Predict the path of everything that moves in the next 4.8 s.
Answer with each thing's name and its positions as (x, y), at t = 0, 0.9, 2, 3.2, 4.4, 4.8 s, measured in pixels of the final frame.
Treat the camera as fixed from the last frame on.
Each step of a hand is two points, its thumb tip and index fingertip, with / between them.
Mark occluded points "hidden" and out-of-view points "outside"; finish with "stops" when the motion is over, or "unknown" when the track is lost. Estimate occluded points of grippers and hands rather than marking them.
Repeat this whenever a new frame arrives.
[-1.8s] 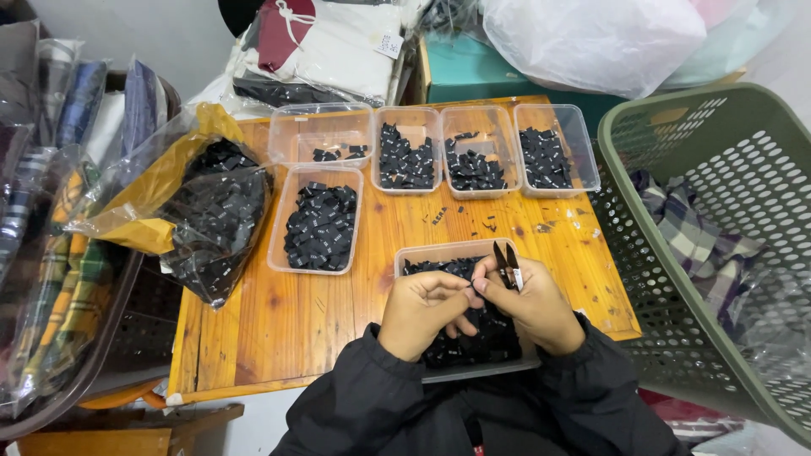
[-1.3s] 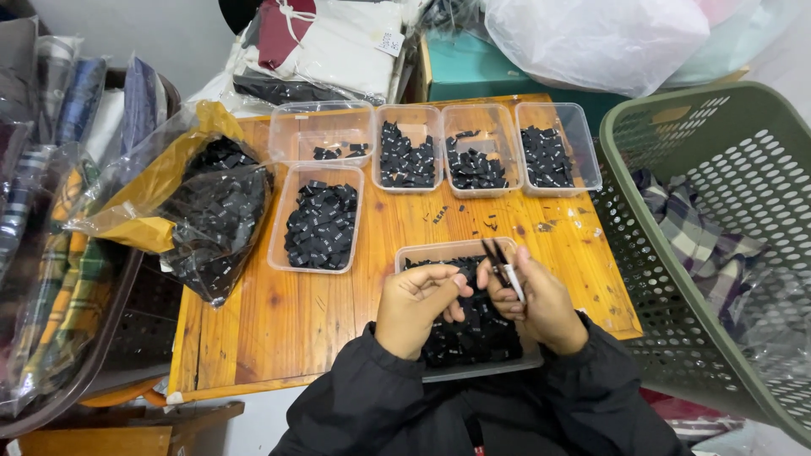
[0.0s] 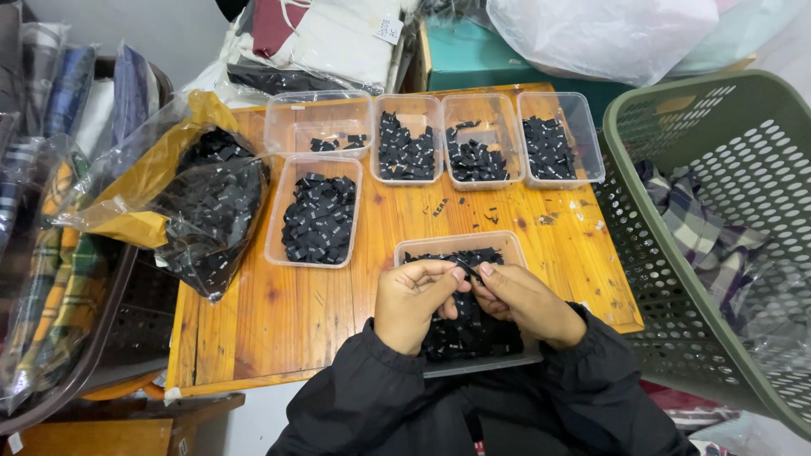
black thread snips: (473, 274) (505, 268) (513, 249) (482, 282) (493, 272) (506, 255)
left hand: (459, 270)/(460, 265) (474, 277)/(470, 262) (463, 271)/(458, 265) (458, 263)/(451, 261) (456, 263)/(454, 259) (466, 272)/(466, 267)
right hand: (480, 262)/(493, 302) (466, 292)/(465, 283) (496, 254)/(488, 261) (479, 266)/(478, 297) (492, 259)/(482, 283) (476, 272)/(474, 264)

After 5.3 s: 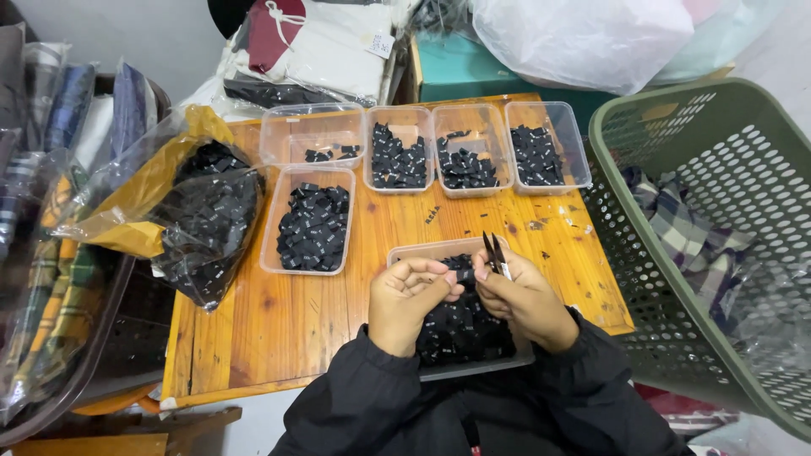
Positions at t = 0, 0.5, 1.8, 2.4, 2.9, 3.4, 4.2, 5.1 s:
left hand: (452, 274)/(445, 267) (454, 276)/(447, 263) (468, 287)/(459, 268) (464, 282)/(456, 269) (469, 298)/(447, 252) (470, 297)/(446, 248) (463, 295)/(442, 243) (466, 292)/(447, 263)
right hand: (477, 270)/(475, 271) (477, 268)/(477, 268) (471, 270)/(471, 268) (476, 284)/(470, 268) (462, 291)/(458, 272) (456, 282)/(454, 271) (464, 288)/(459, 271) (464, 283)/(462, 272)

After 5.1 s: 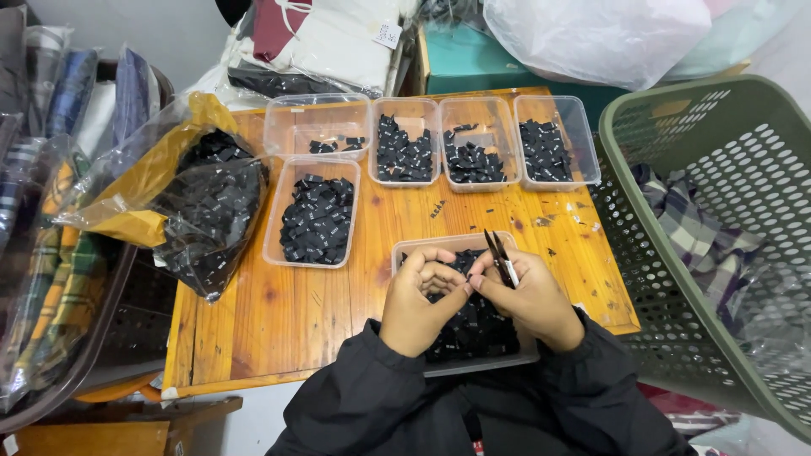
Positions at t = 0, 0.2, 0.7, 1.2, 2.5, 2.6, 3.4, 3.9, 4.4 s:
black thread snips: (501, 260) (502, 258) (495, 267) (477, 273) (474, 273) (474, 273) (472, 271) (487, 268) (499, 258)
small black size label: (469, 280) (469, 278) (467, 273) (460, 265) (461, 266) (462, 266) (462, 266) (463, 264) (467, 273)
left hand: (472, 289)/(453, 259) (473, 283)/(470, 266) (467, 274)/(468, 265) (458, 268)/(457, 260) (465, 267)/(467, 265) stops
right hand: (470, 280)/(468, 269) (471, 282)/(471, 270) (505, 241)/(477, 279) (483, 256)/(472, 293) (481, 256)/(476, 296) (480, 257)/(477, 296) (480, 258)/(482, 296) (491, 249)/(479, 283) (472, 271)/(470, 262)

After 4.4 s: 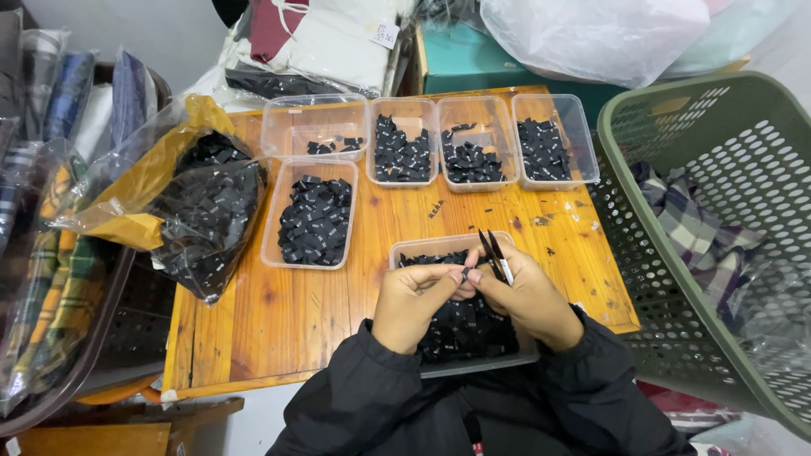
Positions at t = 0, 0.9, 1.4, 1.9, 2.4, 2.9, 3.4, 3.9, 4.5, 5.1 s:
black thread snips: (497, 258) (498, 257) (482, 292) (501, 281) (515, 288) (605, 156) (581, 137) (611, 157) (524, 256) (520, 259)
small black size label: (465, 274) (474, 281) (468, 288) (471, 284) (473, 288) hidden hidden hidden hidden hidden
left hand: (463, 272)/(469, 263) (474, 286)/(473, 277) (464, 293)/(472, 289) (471, 291)/(472, 281) (469, 293)/(472, 284) (470, 286)/(476, 287) (461, 282)/(467, 276) (454, 282)/(446, 280) (463, 266)/(469, 272) (457, 264)/(463, 276)
right hand: (469, 272)/(468, 263) (476, 272)/(472, 265) (475, 299)/(477, 274) (473, 279)/(478, 284) (474, 278)/(497, 298) (562, 165)/(582, 174) (566, 139)/(566, 150) (593, 130)/(591, 147) (475, 259)/(509, 274) (485, 258)/(510, 275)

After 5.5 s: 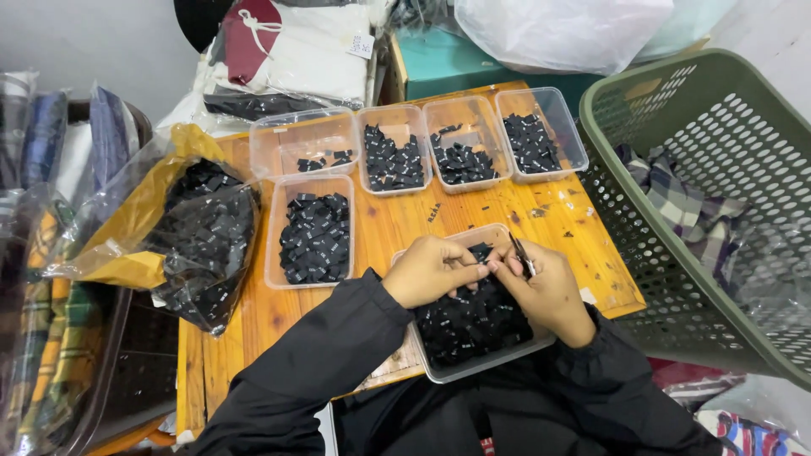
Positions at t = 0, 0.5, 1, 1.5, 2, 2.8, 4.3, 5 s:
black thread snips: (522, 257) (547, 247) (528, 243) (507, 276) (499, 271) stops
small black size label: (487, 263) (486, 263) (482, 252) (476, 238) (480, 243) (481, 247) stops
left hand: (478, 273)/(481, 275) (465, 265)/(484, 257) (479, 267)/(485, 268) (474, 242)/(482, 239) (476, 246)/(481, 245) stops
right hand: (491, 261)/(516, 276) (505, 253)/(537, 268) (488, 251)/(515, 262) (511, 259)/(490, 283) (500, 258)/(493, 286) stops

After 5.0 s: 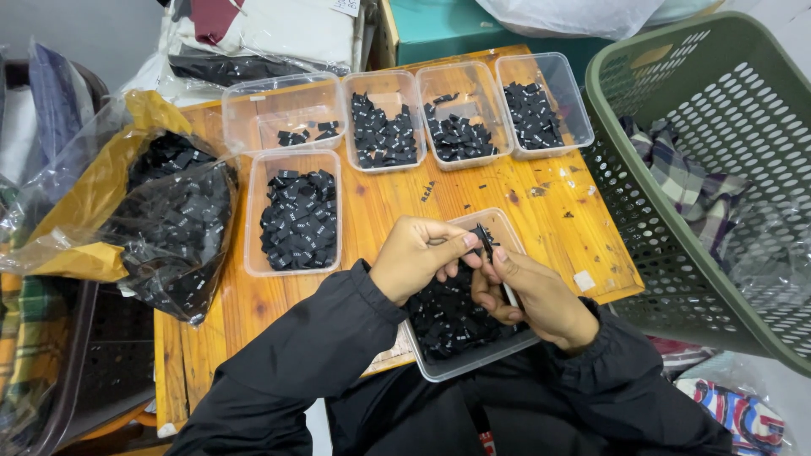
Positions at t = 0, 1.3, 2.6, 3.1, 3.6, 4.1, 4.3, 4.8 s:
black thread snips: (495, 262) (496, 261) (495, 262) (493, 262) (517, 244) (522, 236) (524, 234) (512, 243)
small black size label: (479, 237) (479, 237) (478, 239) (478, 239) (477, 238) (480, 253) (486, 252) (481, 256)
left hand: (474, 238)/(481, 238) (473, 239)/(480, 239) (472, 242)/(480, 241) (471, 244)/(479, 243) (471, 242)/(481, 245) (475, 242)/(488, 259) (475, 255)/(484, 248) (473, 253)/(478, 247)
right hand: (497, 244)/(494, 277) (499, 240)/(497, 279) (495, 243)/(495, 280) (496, 245)/(495, 282) (513, 236)/(494, 258) (493, 253)/(488, 248) (496, 249)/(490, 245) (500, 247)/(487, 249)

